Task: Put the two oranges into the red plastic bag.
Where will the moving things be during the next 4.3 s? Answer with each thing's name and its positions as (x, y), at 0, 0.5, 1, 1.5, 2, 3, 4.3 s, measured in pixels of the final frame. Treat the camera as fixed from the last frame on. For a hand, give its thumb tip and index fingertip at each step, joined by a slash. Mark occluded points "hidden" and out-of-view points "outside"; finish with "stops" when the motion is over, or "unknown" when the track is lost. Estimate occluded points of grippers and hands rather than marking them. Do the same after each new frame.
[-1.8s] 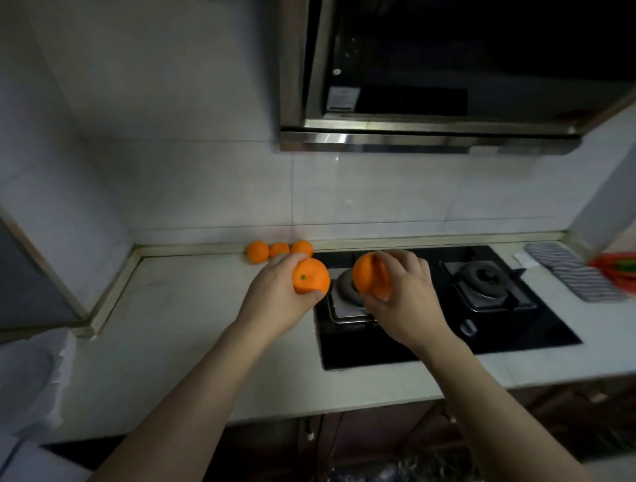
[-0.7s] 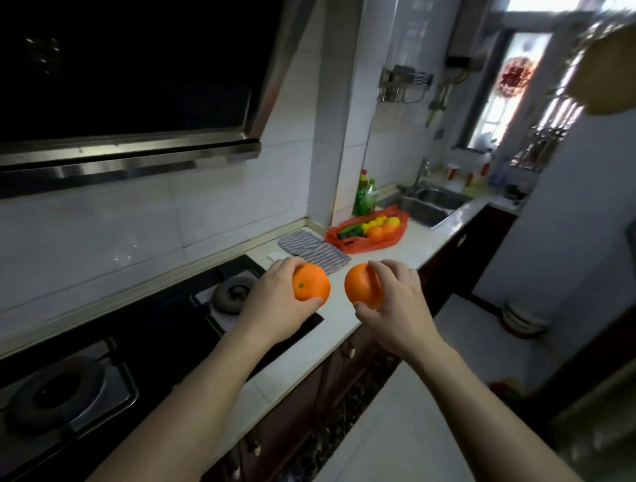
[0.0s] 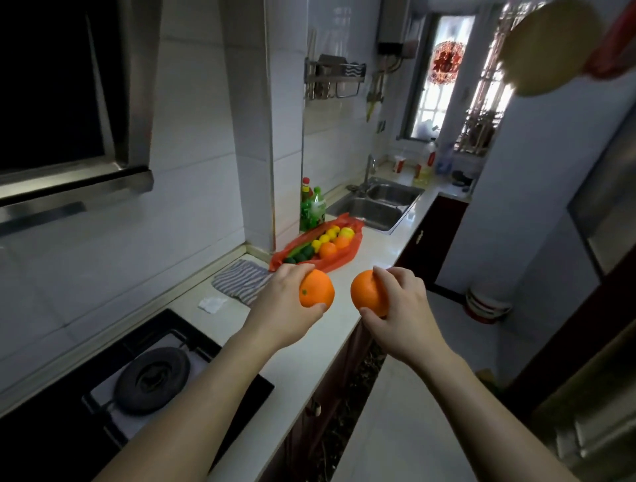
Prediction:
orange with green stem spot: (316, 290) (378, 249) (353, 232) (316, 233) (309, 234) (306, 255) (308, 266)
orange: (369, 292) (416, 245) (384, 227) (337, 227) (326, 226) (319, 243) (318, 259)
left hand: (326, 301)/(313, 259) (394, 254)/(375, 224) (367, 233)/(348, 215) (325, 232)/(309, 220) (317, 233)/(304, 223) (315, 255)/(300, 245) (312, 265)/(304, 255)
right hand: (361, 306)/(376, 261) (412, 255)/(417, 222) (382, 234)/(381, 210) (338, 233)/(333, 216) (327, 228)/(322, 215) (325, 246)/(314, 232) (324, 258)/(310, 248)

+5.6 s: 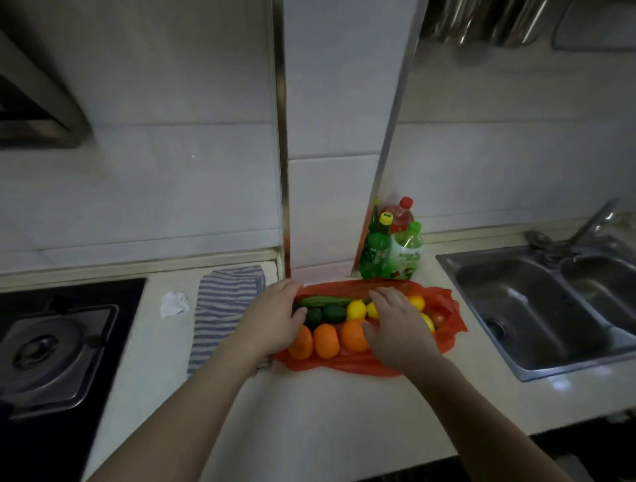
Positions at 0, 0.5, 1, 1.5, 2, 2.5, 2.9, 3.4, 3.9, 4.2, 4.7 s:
left hand: (307, 303)/(302, 277) (330, 332)/(321, 301) (262, 358)/(252, 309) outside outside outside outside unknown
right hand: (365, 320)/(372, 289) (428, 343)/(428, 306) (398, 358)/(391, 309) outside/(16, 406) outside outside outside unknown

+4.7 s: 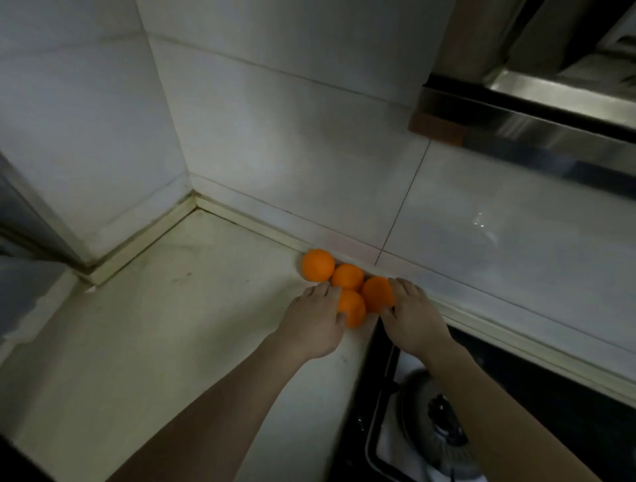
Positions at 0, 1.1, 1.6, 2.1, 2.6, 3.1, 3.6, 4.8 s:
orange: (349, 308) (347, 314) (271, 443) hidden hidden hidden hidden hidden
orange: (379, 294) (386, 304) outside hidden hidden hidden hidden hidden
left hand: (345, 310)/(338, 288) (351, 334)/(348, 289) outside/(255, 409) unknown
right hand: (381, 303)/(389, 281) (381, 324)/(390, 288) outside unknown

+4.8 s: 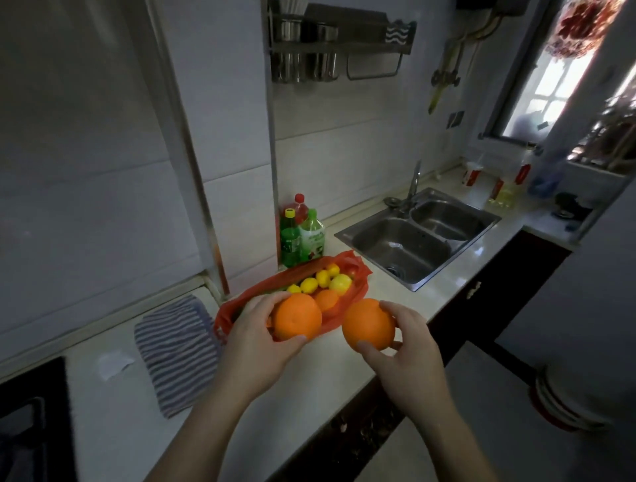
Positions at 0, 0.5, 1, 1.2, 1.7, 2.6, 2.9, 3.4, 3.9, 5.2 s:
orange: (297, 318) (304, 259) (312, 253) (315, 262) (313, 274) (310, 272) (303, 263) stops
orange: (368, 325) (350, 260) (346, 253) (342, 258) (333, 270) (325, 261) stops
left hand: (308, 335)/(290, 288) (313, 267)/(296, 241) (323, 258)/(303, 239) (326, 266)/(308, 250) (323, 270)/(301, 265) (314, 267)/(299, 261) (309, 262)/(296, 254) (310, 268)/(301, 254) (314, 268)/(301, 250) (345, 266)/(324, 255)
right hand: (356, 342)/(378, 300) (343, 266)/(352, 239) (345, 256)/(346, 235) (346, 259)/(341, 242) (334, 263)/(329, 256) (327, 260)/(322, 245) (327, 261)/(321, 244) (326, 263)/(319, 244) (329, 262)/(320, 245) (370, 249)/(360, 234)

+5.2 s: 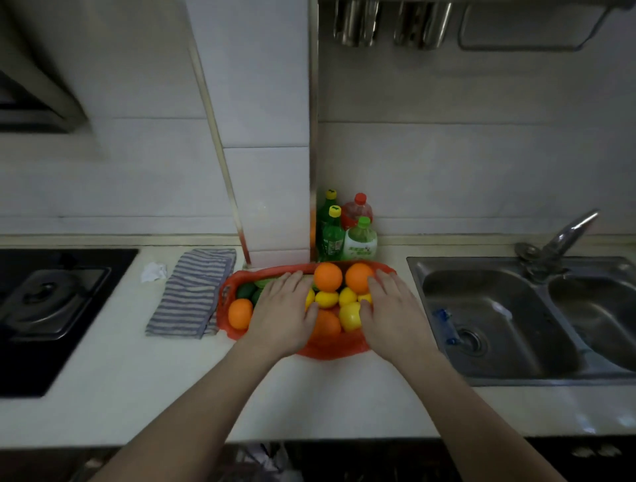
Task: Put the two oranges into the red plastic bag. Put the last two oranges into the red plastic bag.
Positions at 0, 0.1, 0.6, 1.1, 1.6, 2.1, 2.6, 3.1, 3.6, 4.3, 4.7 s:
left hand: (316, 301)/(309, 275) (302, 309)/(296, 283) (107, 358)/(123, 330) outside outside outside outside outside outside outside outside
right hand: (362, 298)/(368, 272) (357, 305)/(364, 276) (232, 337)/(245, 305) outside outside outside outside outside outside outside outside

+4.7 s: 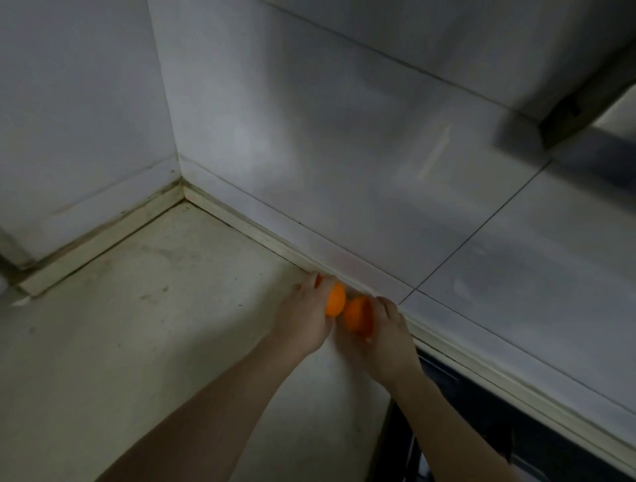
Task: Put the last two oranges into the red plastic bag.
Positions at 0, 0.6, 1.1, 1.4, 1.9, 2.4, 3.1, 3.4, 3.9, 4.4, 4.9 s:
orange: (331, 297) (272, 392) hidden hidden hidden hidden hidden hidden hidden hidden hidden
orange: (359, 315) (345, 422) hidden hidden hidden hidden hidden hidden hidden hidden hidden
left hand: (334, 314)/(335, 276) (276, 448)/(274, 365) unknown
right hand: (356, 327)/(365, 296) (319, 480)/(365, 390) unknown

